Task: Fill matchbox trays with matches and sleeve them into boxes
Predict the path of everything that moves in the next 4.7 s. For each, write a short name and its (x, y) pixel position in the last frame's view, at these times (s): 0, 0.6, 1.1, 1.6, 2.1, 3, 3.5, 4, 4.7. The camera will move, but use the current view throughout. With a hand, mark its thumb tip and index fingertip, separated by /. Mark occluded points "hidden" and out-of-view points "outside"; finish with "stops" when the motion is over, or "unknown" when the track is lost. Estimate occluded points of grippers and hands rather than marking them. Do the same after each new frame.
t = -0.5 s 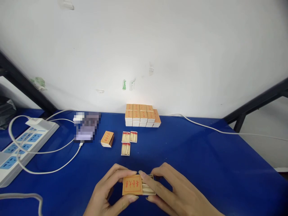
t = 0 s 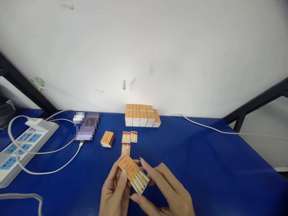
orange matchbox sleeve: (128, 167) (143, 185) (143, 179) (144, 180) (143, 179) (163, 131) (157, 112) stops
matchbox tray with matches: (139, 181) (143, 199) hidden hidden hidden hidden hidden hidden hidden
left hand: (124, 167)/(126, 154) (136, 178)/(143, 166) (137, 175)/(141, 167) (143, 177)/(139, 165) (142, 177)/(138, 162) (125, 168)/(124, 157) unknown
right hand: (136, 192)/(142, 161) (132, 205)/(137, 159) (141, 192)/(137, 167) (148, 192)/(142, 167) (147, 191)/(144, 167) (165, 137)/(167, 126) (158, 116)/(160, 113) (156, 113)/(159, 109) (137, 149)/(134, 146)

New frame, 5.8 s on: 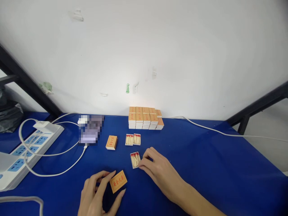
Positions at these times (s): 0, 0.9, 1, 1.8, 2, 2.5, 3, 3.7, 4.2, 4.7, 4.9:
orange matchbox sleeve: hidden (125, 180) (129, 182) (136, 188) (135, 189) (132, 186) (134, 178) (141, 183) (142, 182) (167, 121) (162, 120)
matchbox tray with matches: (135, 160) (145, 170) (146, 178) (152, 185) (151, 186) (148, 185) (139, 196) (142, 197) hidden hidden hidden
right hand: (142, 162)/(140, 168) (146, 176)/(143, 166) (147, 183)/(142, 171) (155, 190)/(142, 176) (157, 189)/(144, 175) (152, 193)/(141, 172) (141, 204)/(141, 180) (142, 199)/(140, 171) (145, 199)/(144, 168) (168, 126)/(169, 118) (165, 124)/(164, 117)

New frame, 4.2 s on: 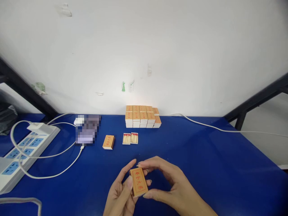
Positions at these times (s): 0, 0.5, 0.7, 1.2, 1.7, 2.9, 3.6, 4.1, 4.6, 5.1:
orange matchbox sleeve: (139, 182) (164, 120) (159, 119) stops
orange matchbox sleeve: (108, 141) (108, 141) (108, 141) (108, 141) (109, 141) (124, 170) (130, 180) (127, 170) (138, 180) (149, 158)
matchbox tray with matches: (134, 139) (134, 139) (134, 139) (134, 139) (135, 139) (141, 165) (144, 178) (135, 186) (139, 195) hidden
left hand: (132, 174)/(135, 161) (124, 173)/(128, 162) (120, 171)/(118, 161) (107, 153)/(99, 149) (112, 143)/(105, 141) (123, 175)/(126, 161) (132, 184)/(133, 169) (122, 168)/(126, 159) (131, 175)/(134, 160) (133, 175)/(136, 159)
right hand: (142, 198)/(140, 167) (165, 124)/(166, 116) (162, 122)/(162, 115) (162, 122)/(164, 114) (134, 143)/(135, 133) (144, 168)/(138, 158) (145, 184)/(134, 168) (136, 196)/(133, 176) (137, 193)/(136, 166) (152, 165)/(150, 146)

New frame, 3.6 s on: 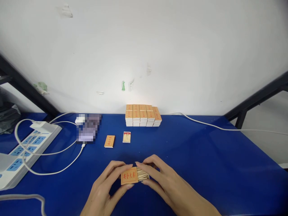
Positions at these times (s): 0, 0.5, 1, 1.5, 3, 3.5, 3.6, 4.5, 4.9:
orange matchbox sleeve: (129, 176) (126, 166) (137, 176) (148, 155) (155, 108) stops
matchbox tray with matches: (143, 174) (134, 181) (138, 189) hidden hidden hidden hidden hidden hidden
orange matchbox sleeve: (109, 142) (109, 142) (109, 142) (109, 142) (109, 141) (108, 150) (108, 157) (122, 172) (123, 169)
matchbox tray with matches: (127, 137) (127, 137) (127, 137) (127, 137) (127, 137) (127, 141) (128, 142) (142, 159) (142, 162)
left hand: (132, 180)/(132, 166) (122, 165)/(125, 156) (130, 171)/(134, 157) (132, 171)/(136, 156) (111, 143)/(101, 140) (109, 153)/(106, 148) (108, 159)/(106, 152) (121, 174)/(121, 165) (125, 174)/(124, 160)
right hand: (145, 180)/(133, 165) (136, 191)/(132, 172) (136, 188)/(135, 162) (151, 161)/(149, 143) (132, 142)/(132, 133) (124, 147)/(126, 136) (127, 149)/(126, 138) (143, 166)/(142, 155) (144, 166)/(138, 159)

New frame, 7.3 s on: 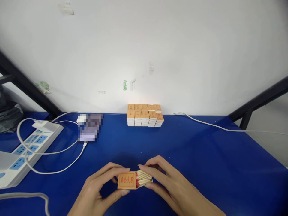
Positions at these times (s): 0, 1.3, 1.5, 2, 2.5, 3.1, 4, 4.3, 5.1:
orange matchbox sleeve: (127, 181) (139, 182) (140, 181) (142, 175) (146, 174) (164, 125) (160, 114) stops
matchbox tray with matches: (144, 178) (142, 195) (142, 194) hidden hidden hidden hidden hidden hidden
left hand: (129, 188)/(131, 171) (131, 174)/(138, 160) (131, 172)/(138, 158) (141, 169)/(139, 159) (147, 170)/(143, 160) (139, 158)/(137, 150) (103, 141)/(95, 132) (97, 141)/(86, 135) (105, 136)/(95, 128)
right hand: (149, 182)/(136, 167) (139, 193)/(137, 167) (139, 191)/(138, 168) (144, 185)/(142, 163) (148, 182)/(145, 158) (167, 130)/(167, 120) (175, 128)/(176, 118) (183, 133)/(184, 123) (174, 138)/(170, 129)

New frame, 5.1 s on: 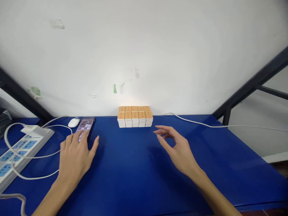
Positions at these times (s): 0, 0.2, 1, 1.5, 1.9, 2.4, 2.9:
left hand: (96, 138)/(86, 131) (102, 140)/(87, 133) (122, 126)/(118, 119) (105, 134)/(89, 129) (114, 128)/(102, 119) (125, 105)/(112, 91) (117, 107)/(116, 95)
right hand: (159, 135)/(157, 128) (156, 129)/(153, 122) (154, 125)/(150, 121) (155, 130)/(149, 125) (154, 131)/(148, 127) (154, 131)/(148, 126) (157, 130)/(151, 124)

